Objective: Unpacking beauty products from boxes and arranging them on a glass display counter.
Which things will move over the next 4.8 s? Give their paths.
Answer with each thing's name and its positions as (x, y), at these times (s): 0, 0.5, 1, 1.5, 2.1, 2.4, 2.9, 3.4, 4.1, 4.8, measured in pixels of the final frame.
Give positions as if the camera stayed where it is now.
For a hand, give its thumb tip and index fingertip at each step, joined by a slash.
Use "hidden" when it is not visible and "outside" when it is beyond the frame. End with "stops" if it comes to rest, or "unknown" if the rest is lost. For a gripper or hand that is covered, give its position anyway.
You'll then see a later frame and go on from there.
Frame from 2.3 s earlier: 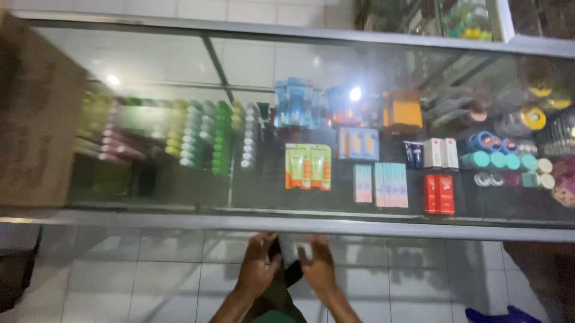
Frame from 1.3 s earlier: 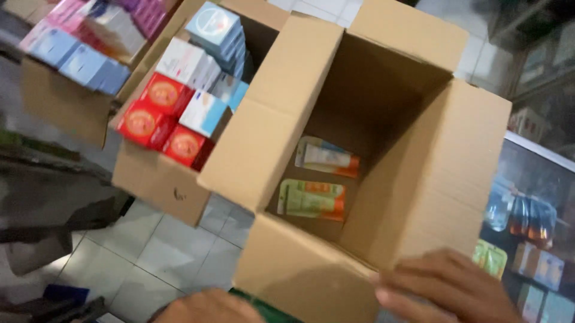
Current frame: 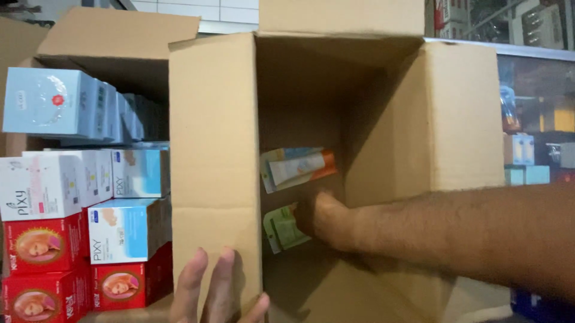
green and orange sunscreen pack: (292, 226) (323, 254) (360, 283) outside outside (487, 266) (488, 185) (489, 180) (492, 180) (487, 185)
left hand: (179, 322)/(211, 266) (242, 306)/(238, 254) outside outside outside/(496, 294) (482, 280)/(454, 261) (482, 197)/(465, 186) (484, 189)/(464, 180) (485, 189)/(465, 179) outside/(529, 318)
right hand: (316, 223)/(313, 219) (343, 284)/(356, 244) (385, 309)/(404, 266) outside outside (489, 286)/(495, 280) (486, 203)/(489, 203) (488, 189)/(486, 194) (476, 193)/(485, 194) outside

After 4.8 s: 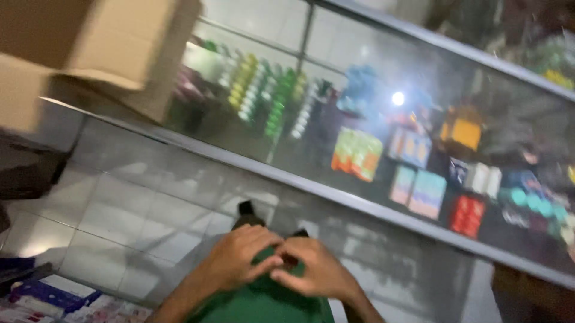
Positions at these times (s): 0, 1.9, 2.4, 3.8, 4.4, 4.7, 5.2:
yellow pack with white sunscreen tube: hidden (40, 13) outside (317, 193) (331, 136) (334, 136) (337, 137)
left hand: (282, 260)/(281, 246) outside outside (293, 200)/(295, 203) (316, 140)/(315, 138) (320, 135)/(316, 140) (336, 145)/(321, 140)
right hand: (271, 273)/(279, 265) (77, 41)/(97, 44) outside (296, 216)/(314, 211) (314, 180)/(324, 162) (322, 171)/(329, 154) (342, 173)/(350, 163)

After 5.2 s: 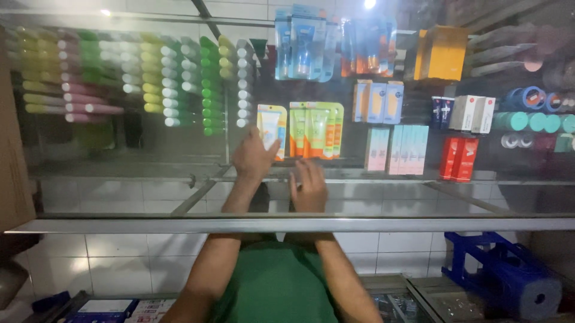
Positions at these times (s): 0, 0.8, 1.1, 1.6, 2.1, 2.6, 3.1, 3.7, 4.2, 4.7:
yellow pack with white sunscreen tube: (271, 132) (274, 131) (274, 130) (274, 133) (276, 129) (288, 121) stops
tall open brown cardboard box: (13, 144) (13, 144) (13, 144) (13, 144) (13, 144) (13, 144) (13, 144) (13, 144) (13, 144) outside
left hand: (275, 140)/(258, 138) (279, 142)/(261, 137) (280, 143)/(261, 135) (281, 144)/(264, 140) (286, 150)/(262, 145) (295, 164)/(281, 150) (293, 169)/(277, 146) (196, 315)/(193, 277) outside outside
right hand: (291, 172)/(295, 160) (297, 142)/(326, 120) (298, 144)/(326, 122) (297, 146)/(326, 124) (290, 167)/(310, 144) (299, 167)/(305, 146) (293, 170)/(301, 151) outside outside outside

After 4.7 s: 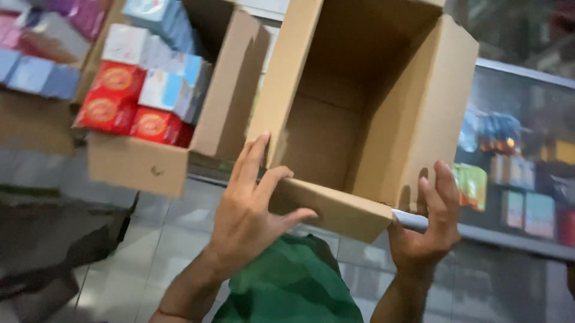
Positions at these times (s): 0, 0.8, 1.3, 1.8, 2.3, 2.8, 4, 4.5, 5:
tall open brown cardboard box: (355, 117) outside outside outside outside outside outside hidden hidden
left hand: (312, 214)/(286, 179) outside outside outside outside outside outside outside (542, 241)/(543, 223)
right hand: (396, 204)/(419, 185) outside outside outside outside outside outside outside (561, 272)/outside

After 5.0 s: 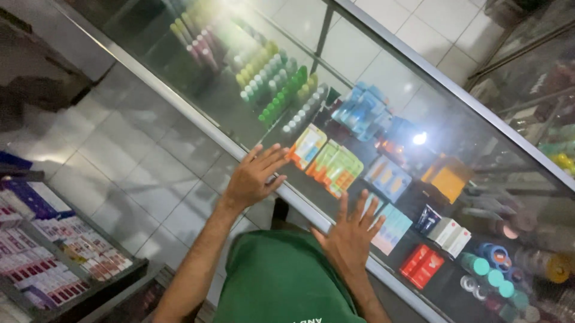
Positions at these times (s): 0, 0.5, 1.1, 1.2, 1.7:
left hand: (285, 176)/(291, 158) (227, 114)/(230, 109) (167, 56)/(170, 51) (163, 53)/(165, 51) outside
right hand: (308, 230)/(345, 192) (306, 218)/(343, 178) (181, 104)/(208, 72) (172, 95)/(201, 66) (131, 49)/(157, 33)

